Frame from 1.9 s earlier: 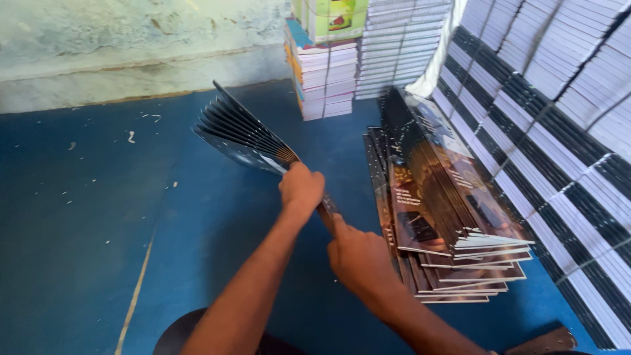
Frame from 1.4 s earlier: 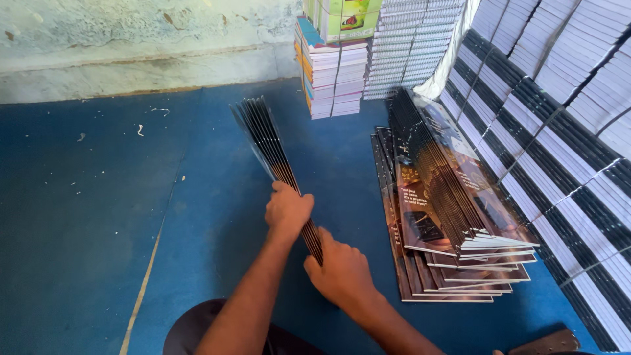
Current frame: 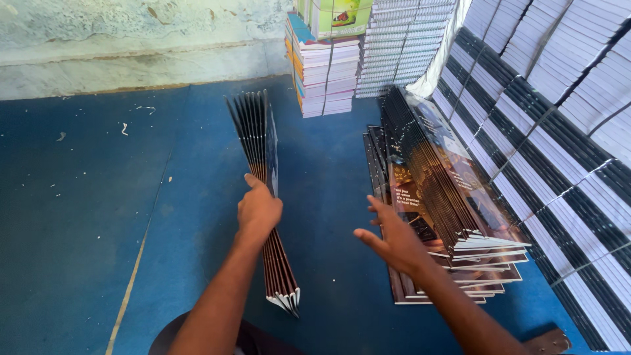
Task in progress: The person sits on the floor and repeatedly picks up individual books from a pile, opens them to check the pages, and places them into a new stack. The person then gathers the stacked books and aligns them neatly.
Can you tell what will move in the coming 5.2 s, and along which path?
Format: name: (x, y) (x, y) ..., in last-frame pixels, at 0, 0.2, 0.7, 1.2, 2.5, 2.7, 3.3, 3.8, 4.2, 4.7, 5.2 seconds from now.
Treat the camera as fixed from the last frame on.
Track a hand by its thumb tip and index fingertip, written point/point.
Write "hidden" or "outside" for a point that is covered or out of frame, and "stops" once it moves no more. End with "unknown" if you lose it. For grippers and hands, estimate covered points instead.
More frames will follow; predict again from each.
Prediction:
bundle of dark brown notebooks: (264, 192) (264, 192) (265, 193) (267, 189) (266, 186) (270, 184) (268, 185) (267, 187) (270, 188) (275, 187) (279, 180)
bundle of dark brown notebooks: (450, 173) (450, 173) (450, 173) (442, 164) (451, 153) (448, 155) (469, 149) (445, 148) (358, 165) (299, 181) hidden
left hand: (273, 200)/(239, 174) (272, 202)/(241, 175) (273, 202)/(243, 176) (272, 201)/(245, 174) (275, 204)/(248, 176) (278, 203)/(251, 175) (278, 203)/(252, 175) (280, 202)/(253, 175) (281, 201)/(253, 176) (289, 198)/(260, 176) (288, 180)/(254, 178)
right hand: (356, 232)/(372, 195) (371, 229)/(388, 198) (419, 211)/(448, 175) (437, 209)/(468, 176) (453, 186)/(481, 148) (465, 178)/(476, 150) (477, 159)/(495, 144) (459, 159)/(476, 143) (378, 191)/(392, 158) (305, 214)/(318, 187) (289, 220)/(298, 195)

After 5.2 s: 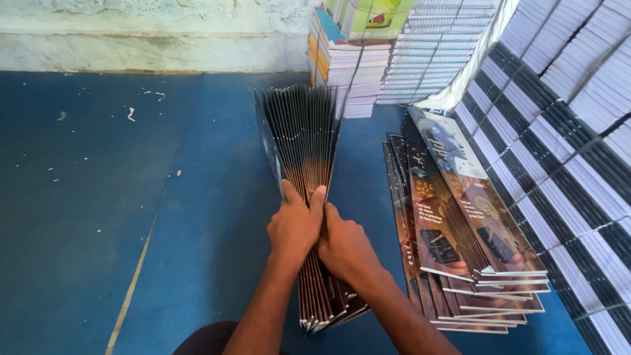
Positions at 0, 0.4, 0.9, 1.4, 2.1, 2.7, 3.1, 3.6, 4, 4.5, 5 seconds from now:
bundle of dark brown notebooks: (310, 187) (311, 192) (312, 192) (329, 192) (327, 190) (333, 196) (347, 199) (347, 206) stops
left hand: (321, 189)/(280, 182) (335, 202)/(277, 182) (322, 210)/(286, 179) (352, 215)/(307, 178) (351, 208)/(337, 174) (346, 208)/(308, 170) (361, 213)/(314, 169) (327, 184)/(314, 171) (312, 192)/(301, 162) (310, 195)/(314, 169) (315, 188)/(314, 176)
right hand: (318, 233)/(328, 205) (321, 249)/(319, 215) (311, 269)/(313, 228) (311, 297)/(364, 229) (330, 281)/(365, 235) (328, 292)/(358, 236) (336, 297)/(370, 237) (340, 297)/(375, 238) stops

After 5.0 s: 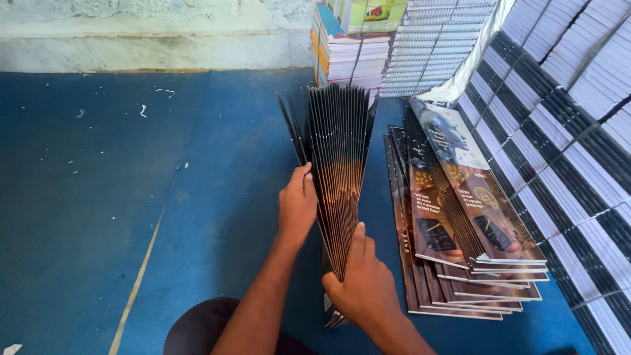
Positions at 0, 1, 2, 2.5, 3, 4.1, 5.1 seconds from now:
left hand: (309, 175)/(308, 164) (312, 178)/(302, 168) (308, 185)/(314, 161) (310, 179)/(312, 168) (323, 177)/(311, 170) (314, 181)/(319, 164) (325, 178)/(317, 171)

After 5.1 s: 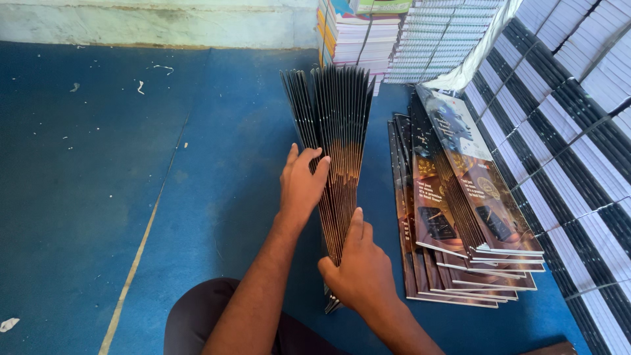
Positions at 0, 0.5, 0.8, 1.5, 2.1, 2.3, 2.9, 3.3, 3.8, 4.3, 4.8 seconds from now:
left hand: (327, 159)/(319, 152) (323, 160)/(318, 149) (321, 161)/(319, 140) (320, 160)/(327, 145) (326, 156)/(324, 148) (331, 158)/(323, 150) (327, 153)/(322, 151) (323, 156)/(318, 146) (321, 156)/(325, 135) (321, 156)/(328, 139) (322, 151)/(322, 141)

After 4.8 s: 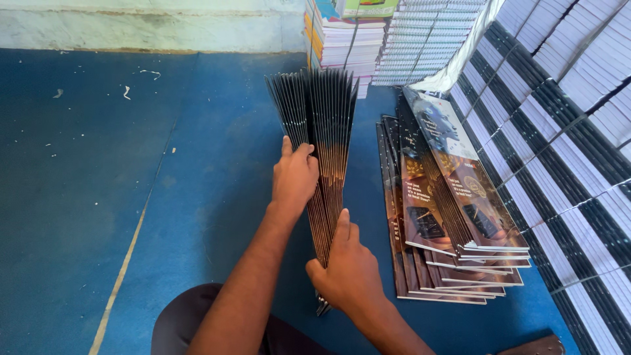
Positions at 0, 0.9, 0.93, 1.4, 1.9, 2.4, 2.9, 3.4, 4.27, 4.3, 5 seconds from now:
left hand: (309, 155)/(310, 145) (315, 150)/(306, 147) (315, 151)/(306, 147) (308, 152)/(306, 133) (312, 156)/(320, 134) (315, 155)/(317, 136) (319, 146)/(313, 138) (323, 141)/(310, 142) (314, 145)/(311, 122) (314, 145)/(312, 119) (311, 151)/(321, 129)

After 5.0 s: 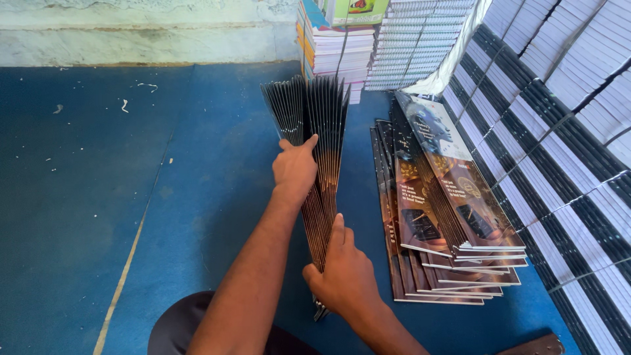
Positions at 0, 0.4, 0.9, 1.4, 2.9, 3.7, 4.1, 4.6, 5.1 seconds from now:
left hand: (304, 157)/(313, 134) (309, 151)/(308, 134) (319, 141)/(305, 137) (319, 141)/(303, 137) (308, 155)/(322, 127) (315, 143)/(308, 131) (324, 138)/(306, 132) (318, 142)/(307, 131) (307, 150)/(316, 122)

